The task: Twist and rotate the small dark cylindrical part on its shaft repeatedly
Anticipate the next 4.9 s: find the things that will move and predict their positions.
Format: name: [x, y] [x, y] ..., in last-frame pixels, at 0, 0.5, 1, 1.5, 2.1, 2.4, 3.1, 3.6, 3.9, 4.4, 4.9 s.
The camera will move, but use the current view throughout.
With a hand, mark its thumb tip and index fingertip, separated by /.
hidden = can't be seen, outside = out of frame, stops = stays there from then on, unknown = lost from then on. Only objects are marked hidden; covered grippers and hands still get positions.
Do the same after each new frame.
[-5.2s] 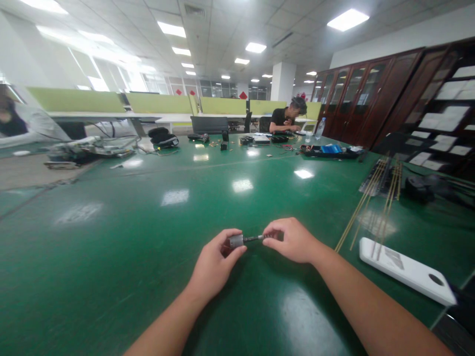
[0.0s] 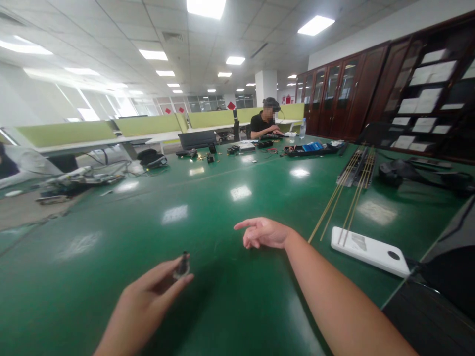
small gray cylindrical part with dark shaft: [183, 267] [217, 254] [217, 260] stops
left hand: [200, 272]/[195, 255] [219, 261]/[222, 250] [219, 266]/[220, 254] [220, 267]/[222, 255] [220, 267]/[221, 256] [220, 266]/[221, 257] [219, 266]/[220, 256] stops
right hand: [248, 240]/[235, 231] [229, 264]/[223, 245] [230, 267]/[226, 253] [227, 267]/[228, 260] [228, 267]/[229, 260] [228, 267]/[230, 261] [229, 266]/[230, 260] [229, 265]/[230, 261] [231, 265]/[231, 261] stops

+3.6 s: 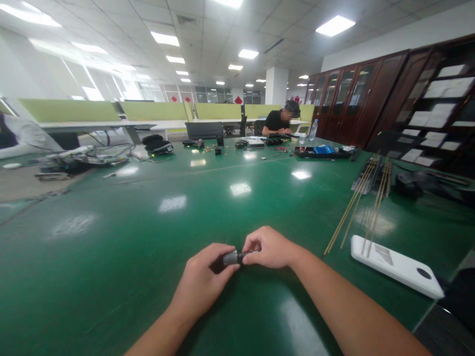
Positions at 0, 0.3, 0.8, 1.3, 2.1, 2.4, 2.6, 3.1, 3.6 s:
right hand: [244, 264]/[244, 259] [245, 263]/[245, 259] [247, 263]/[247, 258] [248, 260]/[248, 257] [250, 256]/[251, 254] [251, 255]/[252, 252] [252, 253]/[253, 252] [255, 252]/[256, 251] [258, 248]/[258, 247]

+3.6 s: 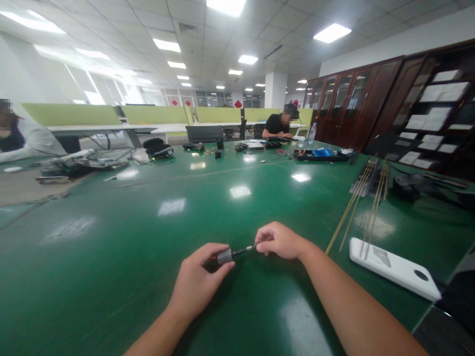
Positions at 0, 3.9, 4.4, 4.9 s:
small gray cylindrical part with dark shaft: [229, 255] hidden hidden [167, 276]
right hand: [258, 250]/[258, 250] [259, 237]/[250, 243] [259, 237]/[249, 242] [234, 237]/[245, 242]

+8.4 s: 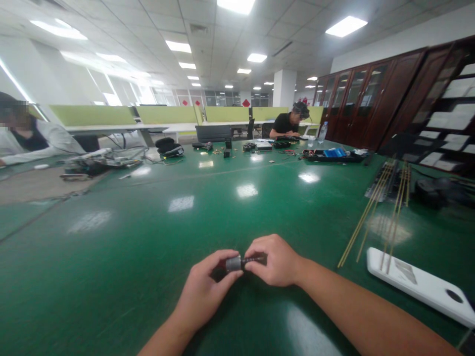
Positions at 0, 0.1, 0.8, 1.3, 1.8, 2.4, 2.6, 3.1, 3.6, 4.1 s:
left hand: [237, 271]/[237, 258] [238, 271]/[237, 258] [237, 270]/[237, 258] [237, 268]/[235, 255] [235, 267]/[233, 253] [235, 265]/[233, 253] [236, 265]/[233, 252] [234, 266]/[231, 253] stops
right hand: [247, 268]/[245, 265] [247, 268]/[245, 264] [247, 266]/[247, 263] [248, 264]/[248, 261] [248, 262]/[248, 259] [250, 260]/[250, 258] [250, 259]/[250, 257] [251, 261]/[252, 259] stops

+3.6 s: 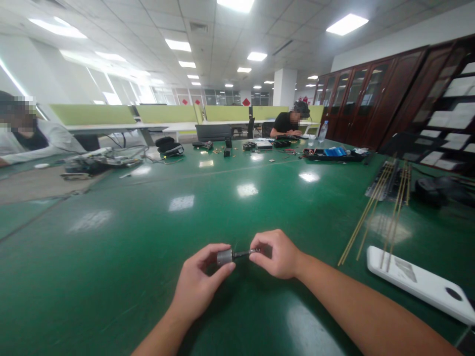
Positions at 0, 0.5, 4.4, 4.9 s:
right hand: [252, 258]/[254, 258] [252, 259]/[254, 259] [256, 288]/[244, 280] [256, 288]/[243, 279]

